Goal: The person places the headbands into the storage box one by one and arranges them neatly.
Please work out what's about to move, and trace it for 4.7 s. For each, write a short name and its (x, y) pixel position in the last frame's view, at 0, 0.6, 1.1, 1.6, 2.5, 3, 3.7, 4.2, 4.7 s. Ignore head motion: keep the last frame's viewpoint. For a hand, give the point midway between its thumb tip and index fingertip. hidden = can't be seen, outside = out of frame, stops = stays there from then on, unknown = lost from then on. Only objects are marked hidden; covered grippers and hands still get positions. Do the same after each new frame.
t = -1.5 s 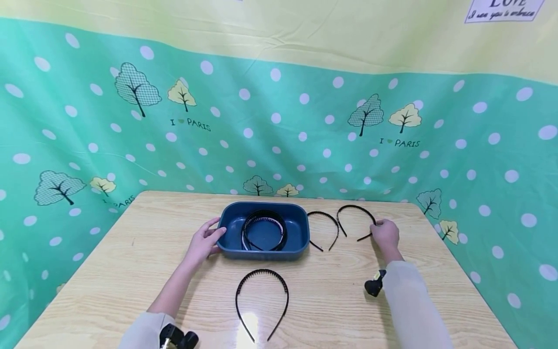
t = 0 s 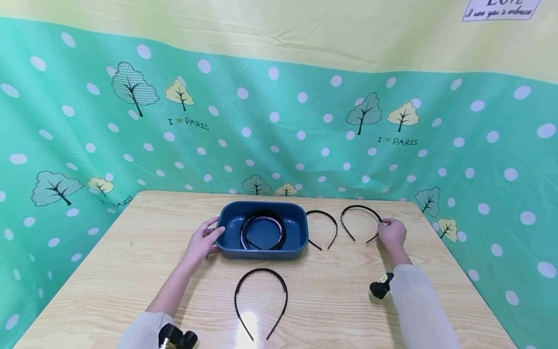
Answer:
thin black headband: (361, 221) (360, 218) (357, 215) (353, 213) (341, 209) (338, 209) (333, 209) (327, 208) (322, 208)
right hand: (382, 224) (381, 221) (377, 217) (373, 215) (361, 210) (357, 210) (352, 209) (347, 207) (342, 207)

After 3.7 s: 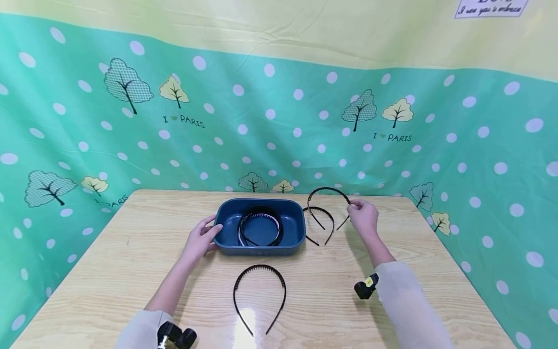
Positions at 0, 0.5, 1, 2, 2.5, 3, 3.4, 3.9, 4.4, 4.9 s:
thin black headband: (330, 206) (324, 204) (319, 204) (306, 204) (297, 205) (287, 209) (280, 212) (273, 214) (266, 217) (264, 218)
right hand: (349, 205) (343, 204) (338, 203) (325, 202) (315, 203) (306, 206) (299, 207) (292, 210) (285, 212) (282, 213)

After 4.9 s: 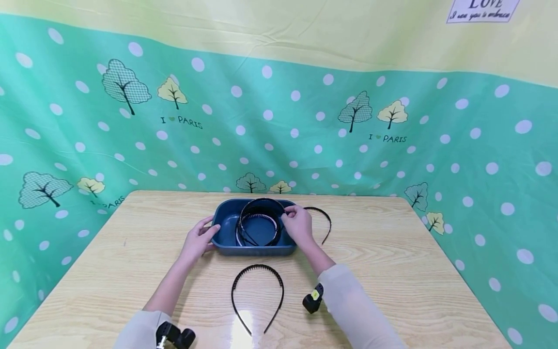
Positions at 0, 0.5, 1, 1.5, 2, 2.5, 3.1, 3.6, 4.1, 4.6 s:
right hand: (280, 213) (278, 215) (278, 216) (277, 217) (276, 218) (275, 219) (273, 217) (273, 211) (287, 201) (312, 197)

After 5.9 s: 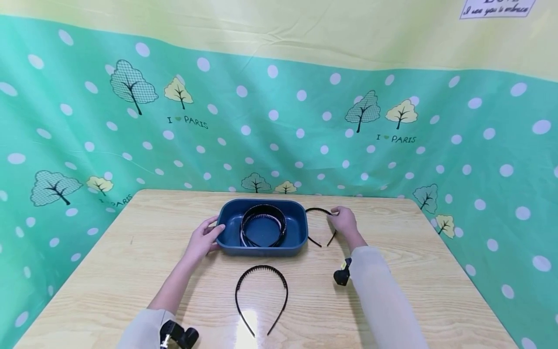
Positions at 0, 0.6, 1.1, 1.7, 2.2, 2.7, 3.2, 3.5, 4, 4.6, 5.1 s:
thin black headband: (320, 224) (319, 224) (320, 222) (327, 217) (329, 211) (329, 208) (326, 204) (323, 204) (317, 203) (310, 202) (302, 204)
right hand: (328, 215) (328, 216) (332, 214) (340, 208) (344, 204) (345, 201) (341, 198) (337, 198) (332, 196) (324, 195) (316, 197)

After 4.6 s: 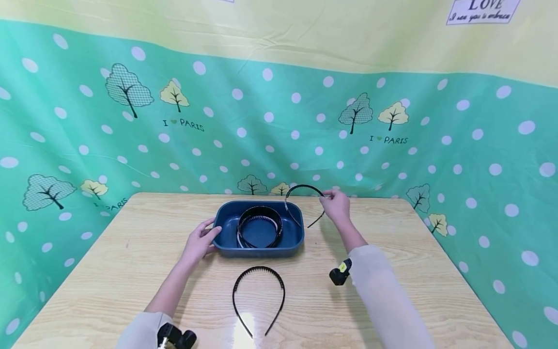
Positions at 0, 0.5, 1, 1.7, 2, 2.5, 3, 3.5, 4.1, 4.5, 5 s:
thin black headband: (305, 203) (298, 205) (289, 208) (279, 212) (274, 213) (269, 215) (263, 218) (261, 220) stops
right hand: (319, 196) (312, 198) (303, 200) (292, 202) (287, 203) (281, 204) (277, 206) (273, 209) stops

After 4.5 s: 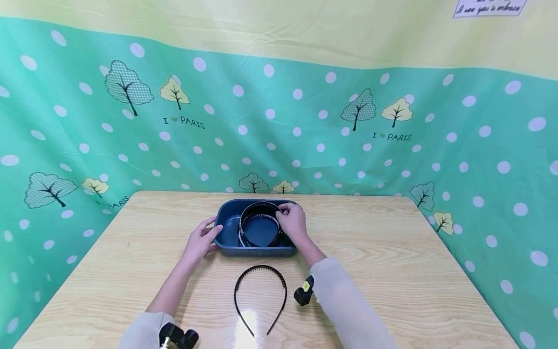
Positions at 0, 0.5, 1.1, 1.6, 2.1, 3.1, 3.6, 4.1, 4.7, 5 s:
right hand: (274, 210) (274, 211) (274, 211) (274, 211) (274, 211) (272, 209) (271, 211) (270, 222) (270, 240) (271, 247)

